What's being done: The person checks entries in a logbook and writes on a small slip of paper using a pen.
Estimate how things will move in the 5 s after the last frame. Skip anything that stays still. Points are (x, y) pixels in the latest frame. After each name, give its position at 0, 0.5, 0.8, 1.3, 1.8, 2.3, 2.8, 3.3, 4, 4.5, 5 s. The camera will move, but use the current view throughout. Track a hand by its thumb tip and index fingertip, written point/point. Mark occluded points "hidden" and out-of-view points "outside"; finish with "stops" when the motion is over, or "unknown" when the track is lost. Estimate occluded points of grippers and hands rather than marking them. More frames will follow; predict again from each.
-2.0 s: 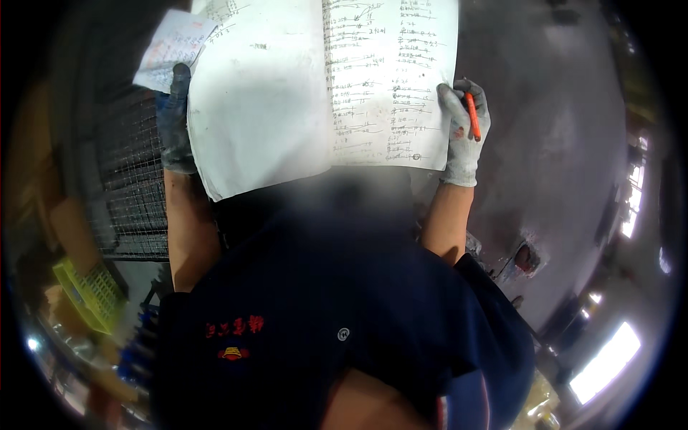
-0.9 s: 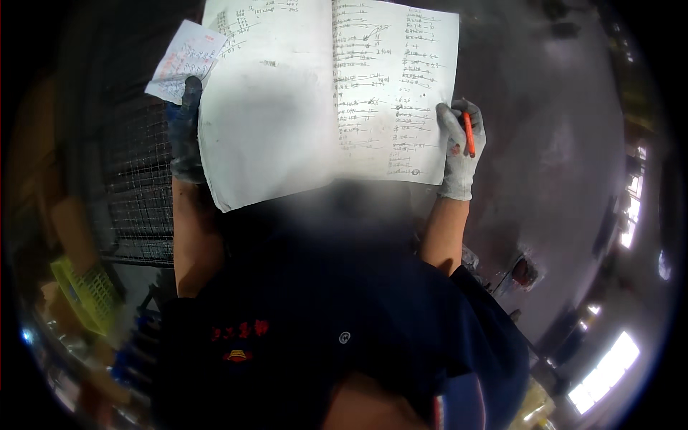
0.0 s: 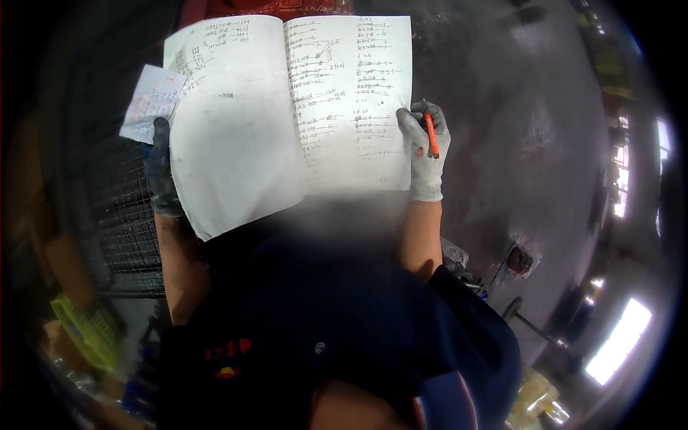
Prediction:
left hand: (150, 130)/(179, 100) (164, 121)/(186, 105) (161, 122)/(184, 103) (158, 125)/(178, 98) (164, 120)/(180, 104) stops

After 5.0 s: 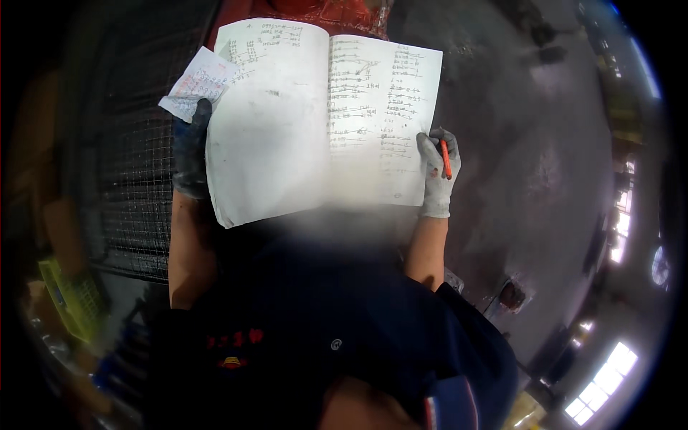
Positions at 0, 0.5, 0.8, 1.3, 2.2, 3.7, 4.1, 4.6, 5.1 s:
white handwritten logbook: (325, 120) (326, 120) (325, 120) (327, 119) (326, 121) (325, 132) (319, 134) (328, 138) (357, 133)
small slip of paper: (199, 84) (199, 83) (199, 83) (198, 83) (199, 80) (194, 80) (200, 79) (291, 60) (338, 59)
orange pen: (445, 157) (446, 157) (445, 157) (443, 158) (444, 158) (431, 151) (465, 149) (403, 146) (414, 151)
left hand: (205, 101)/(216, 85) (207, 100)/(218, 85) (205, 100)/(217, 84) (205, 102)/(215, 83) (208, 102)/(218, 83) (205, 91)/(219, 88) (216, 90)/(224, 86) (304, 75)/(314, 69) (349, 77)/(380, 76)
right hand: (423, 135)/(431, 134) (423, 134)/(432, 133) (423, 135)/(431, 134) (422, 135)/(430, 134) (421, 136)/(430, 134) (407, 134)/(415, 131) (444, 115)/(455, 114) (351, 127)/(383, 107) (371, 133)/(402, 107)

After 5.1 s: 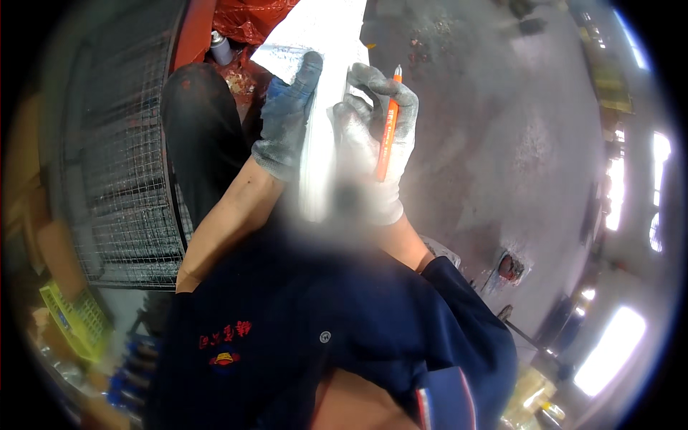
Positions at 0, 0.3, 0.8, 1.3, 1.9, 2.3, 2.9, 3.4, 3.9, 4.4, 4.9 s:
white handwritten logbook: (328, 113) (341, 111) (379, 109) (369, 109) (302, 114) (302, 122) (301, 128) (301, 126) (302, 126) (302, 118) (302, 115)
small slip of paper: (301, 41) (308, 41) (369, 45) (362, 45) (165, 94) (160, 90) (156, 100) (159, 98) (160, 99) (167, 94) (173, 91)
orange pen: (389, 125) (394, 129) (426, 131) (421, 129) (449, 130) stops
left hand: (313, 57)/(348, 53) (329, 59)/(355, 60) (375, 65)/(374, 59) (365, 68)/(361, 64) (176, 110)/(175, 104) (176, 104)/(174, 103) (175, 107)/(172, 101) (176, 106)/(173, 99) (177, 105)/(175, 98) (181, 104)/(178, 100) (181, 104)/(181, 98)
right hand: (342, 112)/(372, 81) (353, 112)/(385, 84) (383, 110)/(412, 87) (390, 103)/(408, 86) (422, 105)/(432, 99) (417, 105)/(428, 100) stops

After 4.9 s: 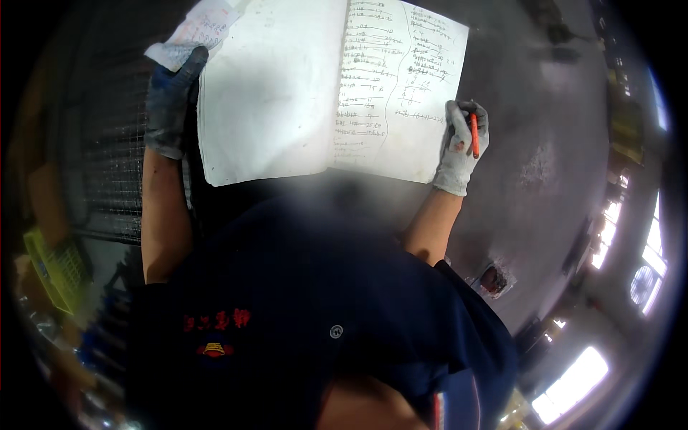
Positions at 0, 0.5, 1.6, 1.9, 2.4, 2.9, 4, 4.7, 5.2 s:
left hand: (202, 49)/(203, 43) (203, 49)/(205, 45) (203, 53)/(203, 40) (203, 52)/(203, 40) (200, 51)/(202, 41) (200, 54)/(199, 44) (193, 51)/(194, 49) stops

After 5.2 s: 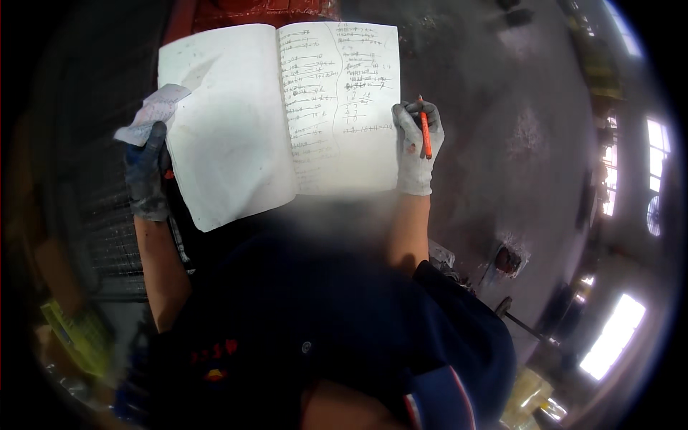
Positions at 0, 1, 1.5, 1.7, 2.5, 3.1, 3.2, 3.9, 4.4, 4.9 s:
white handwritten logbook: (284, 116) (285, 114) (286, 112) (286, 112) (284, 114) (279, 122) (279, 124) (290, 130) (304, 126) (308, 126)
small slip of paper: (153, 112) (159, 116) (157, 101) (157, 102) (160, 99) (172, 85) (177, 83) (251, 61) (270, 61) (278, 63)
orange pen: (425, 131) (425, 129) (422, 129) (420, 130) (409, 126) (429, 125) (409, 127) (361, 133) (369, 134) (370, 135)
left hand: (158, 123)/(157, 119) (166, 121)/(166, 121) (166, 121)/(167, 118) (167, 123)/(167, 122) (168, 121)/(167, 116) (184, 101)/(187, 95) (189, 99)/(194, 93) (268, 85)/(275, 75) (290, 83)/(295, 87) (296, 86)/(307, 77)
right hand: (399, 108)/(410, 110) (399, 108)/(409, 109) (396, 109)/(406, 111) (396, 108)/(406, 111) (383, 109)/(391, 106) (405, 93)/(415, 85) (377, 96)/(391, 83) (312, 119)/(332, 102) (323, 120)/(344, 102) (323, 123)/(347, 101)

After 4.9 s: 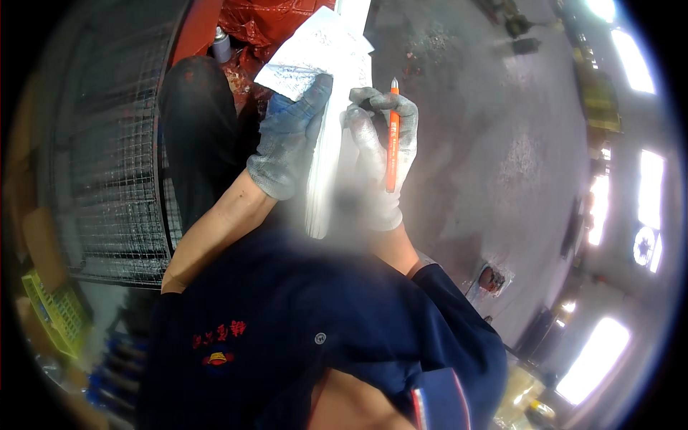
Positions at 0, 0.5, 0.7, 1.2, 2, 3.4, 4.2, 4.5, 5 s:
white handwritten logbook: (333, 120) (340, 121) (352, 122) (354, 123) (369, 126) (358, 129) (305, 114) stops
small slip of paper: (312, 56) (321, 59) (337, 64) (336, 61) (349, 77) (334, 75) (158, 75) stops
orange pen: (392, 137) (398, 137) (405, 138) (407, 135) (413, 138) (410, 135) (444, 140) stops
left hand: (327, 81)/(336, 75) (332, 81)/(336, 77) (350, 84)/(347, 84) (354, 85)/(349, 87) (365, 98)/(361, 104) (355, 97)/(353, 107) (175, 93)/(177, 91) stops
right hand: (350, 119)/(375, 102) (344, 120)/(385, 102) (349, 120)/(395, 99) (355, 117)/(397, 99) (377, 109)/(404, 103) (361, 118)/(393, 104) (417, 112)/(430, 112) stops

